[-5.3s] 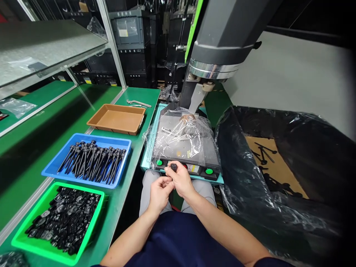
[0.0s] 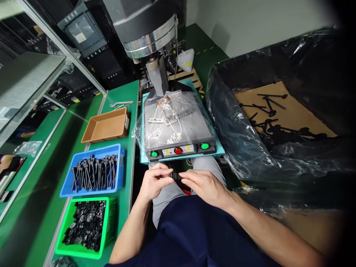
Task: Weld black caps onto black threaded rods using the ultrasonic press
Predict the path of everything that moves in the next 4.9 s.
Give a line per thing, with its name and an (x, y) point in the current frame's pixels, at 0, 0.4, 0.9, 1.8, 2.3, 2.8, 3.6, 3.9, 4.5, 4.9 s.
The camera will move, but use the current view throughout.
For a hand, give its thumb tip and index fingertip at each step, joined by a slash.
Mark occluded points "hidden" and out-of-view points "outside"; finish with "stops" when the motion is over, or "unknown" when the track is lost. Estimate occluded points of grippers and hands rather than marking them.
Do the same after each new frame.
clear plastic film sheet: (171, 120) (171, 120) (168, 122) (169, 131) (168, 130) (165, 130) (164, 127) (166, 126) (166, 123) (166, 123)
black threaded rod: (174, 177) (180, 170) (176, 155) (172, 113) (168, 108) (165, 111) stops
black round cap: (177, 177) (183, 169) (174, 153) (170, 105) (164, 101) stops
left hand: (174, 180)/(174, 171) (182, 173)/(181, 164) (155, 143)/(159, 142) (164, 150)/(167, 149) (165, 147)/(169, 146) (165, 146)/(169, 146) (165, 150)/(167, 148) (167, 156)/(163, 151) (154, 156)/(155, 159) (154, 155)/(155, 159)
right hand: (184, 179)/(177, 177) (184, 175)/(178, 168) (175, 150)/(175, 150) (168, 110)/(168, 104) (160, 103)/(161, 98) (162, 101)/(162, 97) (177, 121)/(179, 118) (188, 140)/(189, 137) (204, 147)/(208, 149) (204, 146)/(208, 150)

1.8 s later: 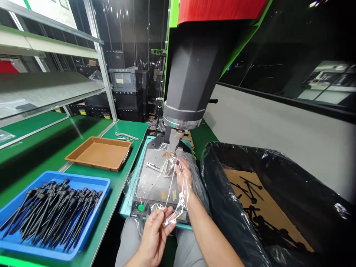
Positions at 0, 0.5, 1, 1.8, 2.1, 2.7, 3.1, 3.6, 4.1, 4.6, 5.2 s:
clear plastic film sheet: (169, 185) (168, 184) (166, 183) (165, 179) (166, 179) (169, 176) (169, 176) (169, 176) (167, 177) (163, 180) (166, 177)
black threaded rod: (177, 169) (173, 162) (171, 163) (169, 164) (169, 164) (169, 164) (169, 164) (169, 164) (169, 164) (169, 164) (170, 161)
black round cap: (178, 162) (173, 155) (172, 154) (172, 155) (172, 155) (172, 155) (172, 155) hidden hidden hidden (172, 154)
left hand: (165, 211)/(166, 210) (164, 207)/(167, 206) (164, 205)/(166, 205) (161, 208)/(162, 205) (160, 217)/(154, 206) (142, 209)/(141, 213) (142, 207)/(140, 214) (148, 219)/(146, 216) (153, 213)/(147, 198) (142, 204)/(142, 198) (144, 201)/(146, 197)
right hand: (176, 165)/(176, 160) (170, 155)/(171, 151) (173, 155)/(171, 151) (179, 178)/(179, 174) (185, 205)/(184, 199) (198, 219)/(200, 223) (199, 218)/(201, 225) (197, 222)/(196, 230) (168, 209)/(167, 198) (172, 197)/(167, 187) (171, 156)/(171, 151)

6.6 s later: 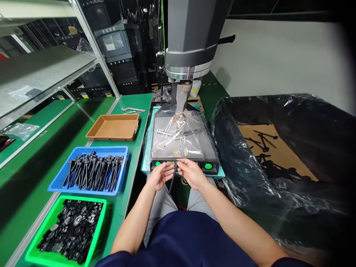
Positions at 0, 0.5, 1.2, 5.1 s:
left hand: (166, 162)/(171, 164) (176, 179)/(176, 179) (178, 179)/(182, 181) (170, 197)/(171, 183)
right hand: (177, 163)/(176, 162) (176, 167)/(173, 162) (176, 171)/(175, 165) (178, 199)/(178, 197)

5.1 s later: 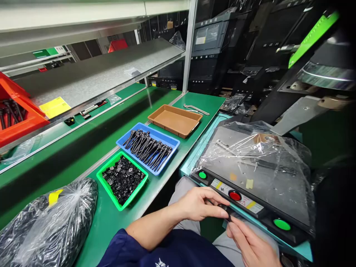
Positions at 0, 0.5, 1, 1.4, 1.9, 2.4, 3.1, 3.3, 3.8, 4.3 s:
clear plastic film sheet: (255, 159) (255, 159) (255, 159) (255, 159) (255, 159) (255, 159) (254, 152) (255, 154) (252, 156) (247, 158)
black threaded rod: (227, 212) (232, 213) (235, 217) (238, 217) (237, 217) (251, 203) (234, 185) (245, 187) (238, 177) (273, 157)
black round cap: (230, 212) (234, 213) (238, 217) (243, 220) (240, 220) (239, 194) (237, 170) (251, 174) (264, 161) (278, 148)
left hand: (231, 219)/(231, 205) (234, 214)/(235, 203) (240, 220)/(241, 207) (247, 223)/(245, 210) (244, 227)/(240, 216) (253, 206)/(261, 201) (223, 157)/(220, 153) (220, 157)/(220, 155) (224, 161)/(227, 161) (229, 165)/(232, 164)
right hand: (230, 226)/(226, 223) (240, 221)/(241, 241) (250, 228)/(244, 237) (257, 231)/(248, 236) (252, 231)/(254, 248) (263, 211)/(243, 202) (247, 169)/(244, 164) (262, 174)/(257, 165) (245, 167)/(236, 165) (275, 147)/(276, 142)

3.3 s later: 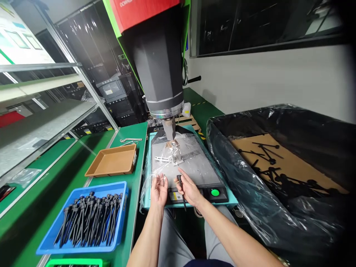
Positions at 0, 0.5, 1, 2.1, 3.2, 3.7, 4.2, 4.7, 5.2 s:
black threaded rod: (182, 191) (175, 186) (180, 157) (173, 151) stops
black round cap: (179, 178) (179, 164) (178, 151) (174, 143) (173, 145) (173, 145) hidden hidden hidden
left hand: (158, 178)/(157, 178) (159, 182)/(159, 182) (164, 182)/(164, 181) (165, 180)/(165, 179) (165, 188)/(164, 186) (159, 198)/(159, 202) (160, 200)/(159, 204) (168, 203)/(163, 198) (161, 186)/(154, 178)
right hand: (180, 175)/(178, 168) (172, 177)/(169, 177) (176, 153)/(176, 148) (172, 144)/(173, 142) (194, 186)/(193, 184) (216, 195)/(220, 197) (216, 196)/(219, 199) (213, 198)/(214, 201) (178, 201)/(175, 200)

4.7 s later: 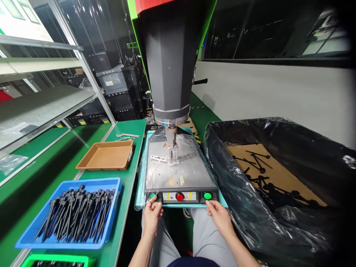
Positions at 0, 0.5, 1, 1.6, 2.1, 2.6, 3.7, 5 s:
black threaded rod: (171, 154) (171, 154) (171, 154) (172, 151) (176, 178) (171, 218) (163, 238) (142, 255)
black round cap: hidden hidden hidden (172, 143) (173, 165) (174, 198) (164, 217) (143, 233)
left hand: (161, 202)/(156, 197) (157, 185)/(149, 177) (158, 179)/(161, 175) (158, 172)/(161, 170) (154, 165)/(156, 163) (168, 208)/(170, 211) (163, 232)/(166, 230) (141, 237)/(145, 243)
right hand: (206, 201)/(205, 204) (171, 202)/(169, 200) (171, 165)/(173, 155) (171, 144)/(171, 141) (172, 169)/(172, 169) (174, 200)/(172, 197) (162, 220)/(163, 216) (139, 235)/(141, 235)

